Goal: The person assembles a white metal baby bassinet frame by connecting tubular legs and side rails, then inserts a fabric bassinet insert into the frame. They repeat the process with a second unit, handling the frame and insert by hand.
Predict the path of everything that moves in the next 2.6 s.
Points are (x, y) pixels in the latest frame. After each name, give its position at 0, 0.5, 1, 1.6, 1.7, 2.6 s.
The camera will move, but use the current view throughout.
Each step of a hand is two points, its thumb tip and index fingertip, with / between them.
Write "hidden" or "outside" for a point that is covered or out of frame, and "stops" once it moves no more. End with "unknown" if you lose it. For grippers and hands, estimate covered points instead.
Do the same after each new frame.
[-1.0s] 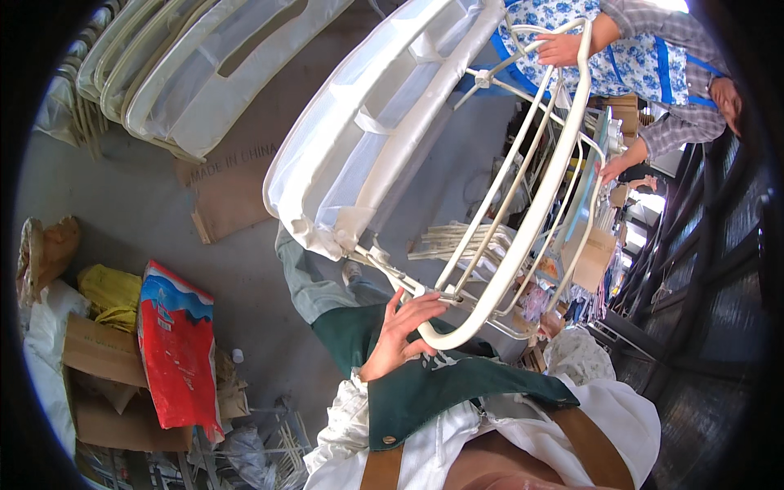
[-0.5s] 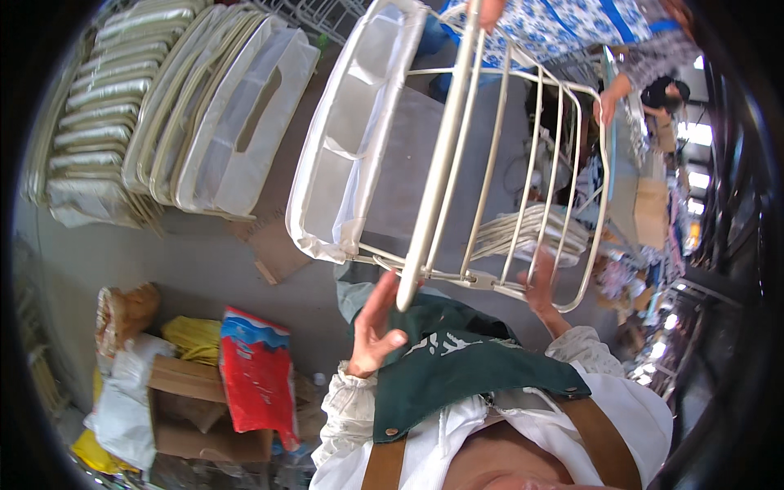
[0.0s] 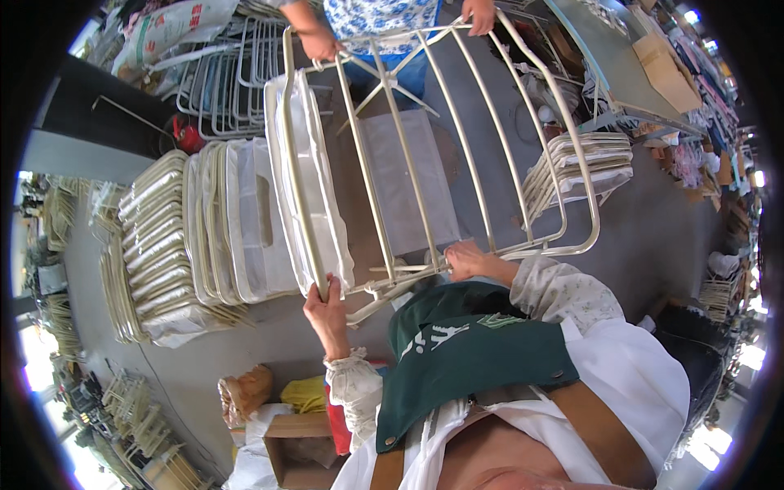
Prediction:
white metal bassinet frame with fabric tray: (423, 171) (421, 165) (419, 164) (421, 161) (421, 159) (427, 190)
left hand: (332, 278)/(330, 277) (311, 274)/(302, 274) (323, 273)/(322, 271) (327, 272)/(326, 269) (328, 271)/(326, 268) (316, 279)/(287, 272)
right hand: (455, 275)/(456, 264) (445, 279)/(446, 270) (445, 278)/(448, 269) (448, 275)/(451, 267) (449, 275)/(451, 266) (428, 277)/(442, 270)

